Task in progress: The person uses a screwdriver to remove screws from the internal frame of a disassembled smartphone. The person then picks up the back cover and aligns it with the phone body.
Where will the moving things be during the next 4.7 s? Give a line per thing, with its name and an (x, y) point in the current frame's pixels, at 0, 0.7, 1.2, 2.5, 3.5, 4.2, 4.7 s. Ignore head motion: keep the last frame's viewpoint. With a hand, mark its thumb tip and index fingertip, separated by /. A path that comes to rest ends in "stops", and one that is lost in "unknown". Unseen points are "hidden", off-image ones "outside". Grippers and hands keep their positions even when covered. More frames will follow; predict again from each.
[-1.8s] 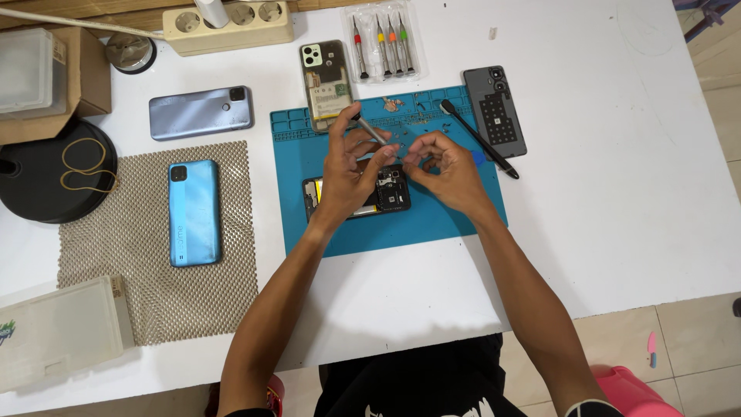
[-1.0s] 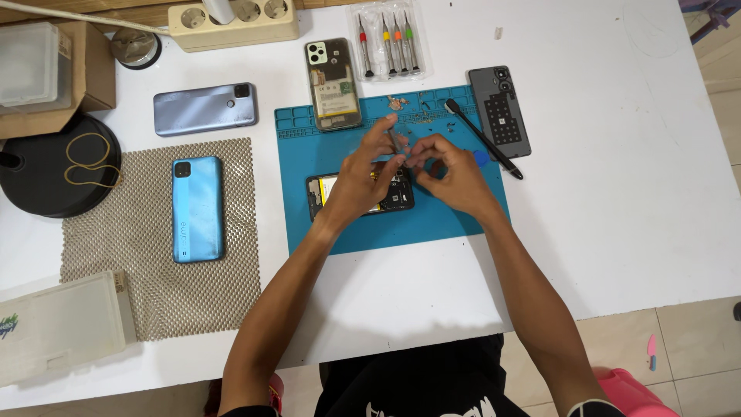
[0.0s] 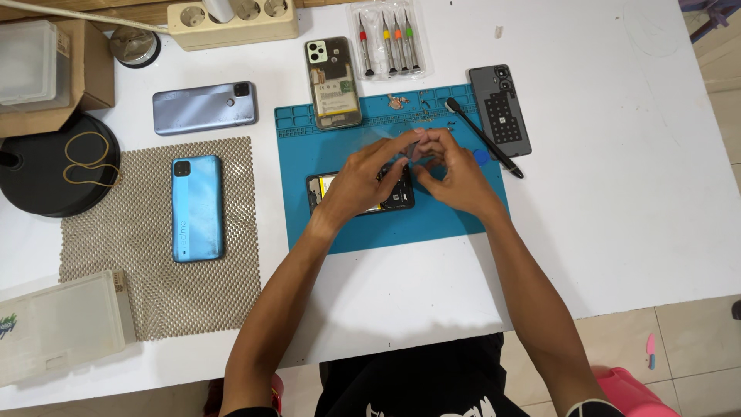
silver precision screwdriver: (411, 152) (412, 146) (413, 150) (412, 148) (410, 148) (391, 135) (393, 137)
left hand: (408, 166)/(419, 130) (418, 156)/(420, 129) (411, 159)/(422, 130) (416, 167)/(424, 127) (415, 166)/(417, 129) (400, 147)/(375, 103) (404, 149)/(377, 106)
right hand: (417, 171)/(418, 140) (406, 171)/(414, 122) (404, 163)/(412, 124) (427, 149)/(429, 146) (432, 163)/(431, 153) (415, 177)/(421, 158) (419, 174)/(425, 154)

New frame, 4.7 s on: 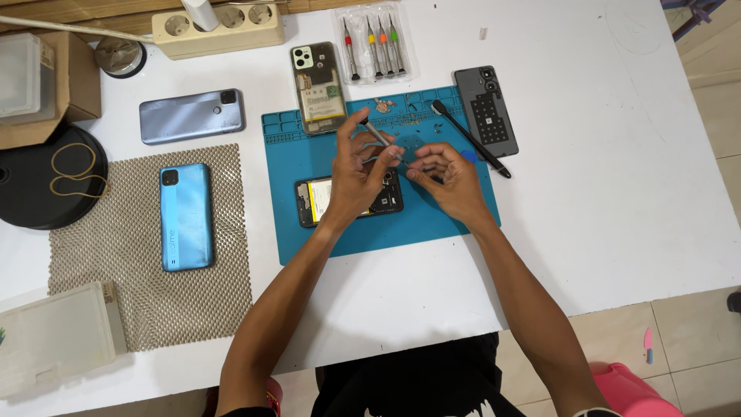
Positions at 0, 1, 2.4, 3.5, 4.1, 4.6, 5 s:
silver precision screwdriver: (382, 139) (383, 137) (405, 166) (402, 157) (405, 162) (400, 160) (389, 146)
left hand: (393, 151)/(365, 109) (395, 152)/(364, 104) (402, 178)/(418, 148) (409, 173)/(410, 141) (410, 185)/(411, 143) (405, 179)/(407, 139) (398, 164)/(384, 118)
right hand: (410, 175)/(416, 155) (410, 174)/(415, 158) (408, 184)/(412, 152) (401, 186)/(412, 138) (412, 165)/(416, 161) (424, 163)/(430, 161) (415, 175)/(420, 164)

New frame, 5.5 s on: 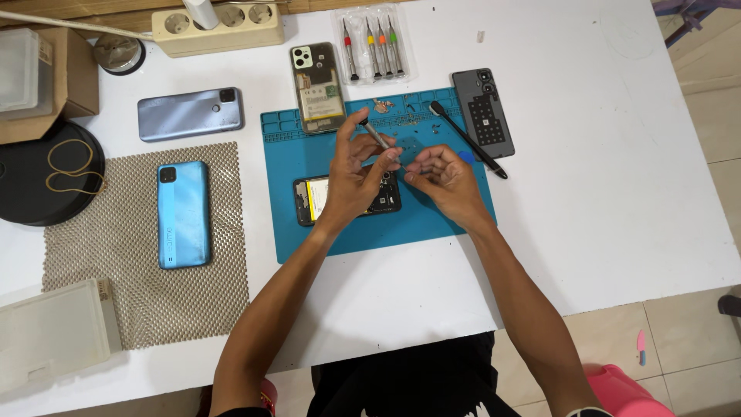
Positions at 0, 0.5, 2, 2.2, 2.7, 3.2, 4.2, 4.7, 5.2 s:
silver precision screwdriver: (382, 141) (385, 142) (400, 173) (402, 176) (403, 176) (403, 178) (404, 177) (403, 178) (393, 174)
left hand: (394, 156)/(365, 109) (396, 158)/(370, 108) (402, 193)/(408, 153) (402, 195)/(412, 156) (405, 188)/(409, 163) (398, 186)/(412, 164) (406, 194)/(415, 162) (405, 194)/(416, 160) (401, 194)/(398, 149)
right hand: (409, 178)/(415, 162) (411, 178)/(417, 162) (413, 196)/(406, 174) (413, 197)/(406, 165) (396, 198)/(404, 147) (399, 198)/(407, 138) (419, 161)/(422, 148) (412, 159)/(416, 153) (412, 161)/(421, 158)

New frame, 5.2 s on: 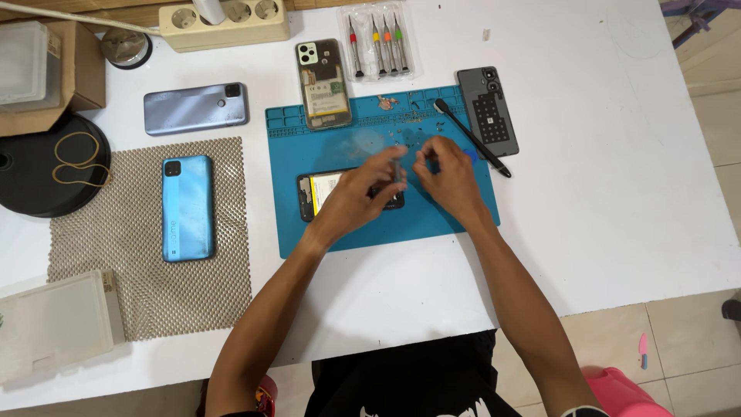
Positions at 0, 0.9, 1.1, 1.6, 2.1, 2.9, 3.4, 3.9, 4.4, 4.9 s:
silver precision screwdriver: (397, 171) (461, 244) (453, 238) (430, 225) (441, 234) (396, 202) (327, 153) (352, 168) (359, 173) (359, 172)
left hand: (404, 192)/(402, 147) (478, 258)/(454, 227) (468, 251)/(446, 223) (449, 235)/(420, 210) (458, 244)/(430, 215) (418, 209)/(383, 178) (343, 156)/(286, 122) (368, 174)/(326, 135) (375, 178)/(339, 139) (375, 179)/(339, 137)
right hand: (415, 159)/(425, 156) (404, 143)/(409, 141) (390, 128)/(395, 125) (361, 107)/(367, 103) (362, 107)/(366, 101) (361, 110)/(366, 106) (385, 178)/(390, 166) (392, 187)/(398, 170) stops

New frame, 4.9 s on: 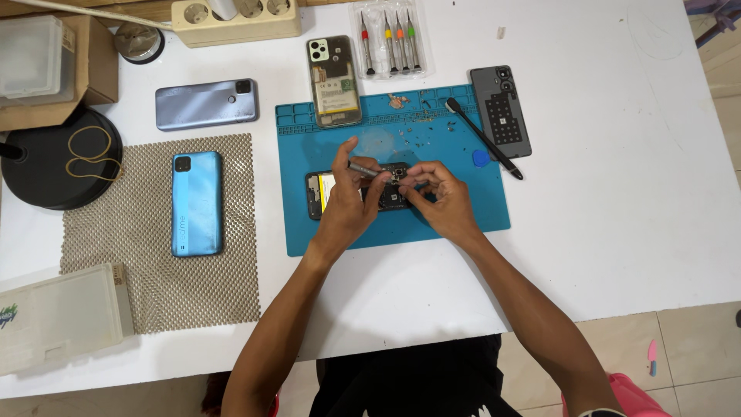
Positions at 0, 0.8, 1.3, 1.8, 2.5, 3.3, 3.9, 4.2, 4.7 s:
silver precision screwdriver: (372, 173) (379, 173) (388, 179) (398, 194) (395, 188) (398, 190) (398, 193) (398, 188) (391, 186)
left hand: (388, 179)/(353, 137) (393, 188)/(365, 141) (395, 200)/(390, 153) (399, 204)/(408, 172) (401, 202)/(403, 170) (402, 203)/(409, 172) (406, 209)/(410, 177) (400, 203)/(408, 169) (397, 202)/(402, 166)
right hand: (402, 192)/(408, 173) (400, 197)/(405, 176) (409, 209)/(401, 183) (401, 208)/(403, 172) (396, 214)/(403, 161) (399, 228)/(411, 155) (402, 214)/(409, 150) (400, 209)/(410, 150) (428, 152)/(428, 145)

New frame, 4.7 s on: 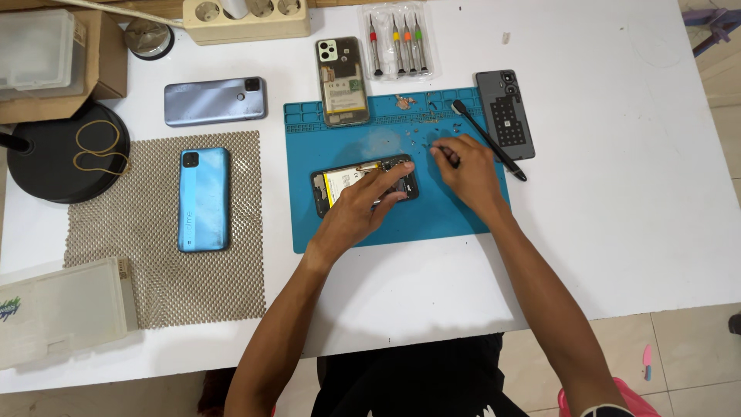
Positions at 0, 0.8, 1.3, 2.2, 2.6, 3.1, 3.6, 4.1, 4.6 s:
silver precision screwdriver: (399, 184) (404, 184) (405, 183) (410, 186) (407, 185) (384, 170) (388, 172) (394, 171) (403, 174)
left hand: (405, 201)/(411, 165) (408, 197)/(413, 169) (407, 198)/(415, 170) (407, 202)/(419, 175) (402, 199)/(413, 172) (390, 177)/(369, 142) (394, 179)/(374, 144) (401, 184)/(385, 144) (407, 187)/(405, 152)
right hand: (434, 153)/(434, 145) (438, 171)/(445, 167) (433, 180)/(437, 173) (419, 194)/(420, 179) (416, 195)/(417, 180) (414, 193)/(421, 171) (414, 193)/(420, 171) (414, 192)/(419, 170) (429, 198)/(422, 172)

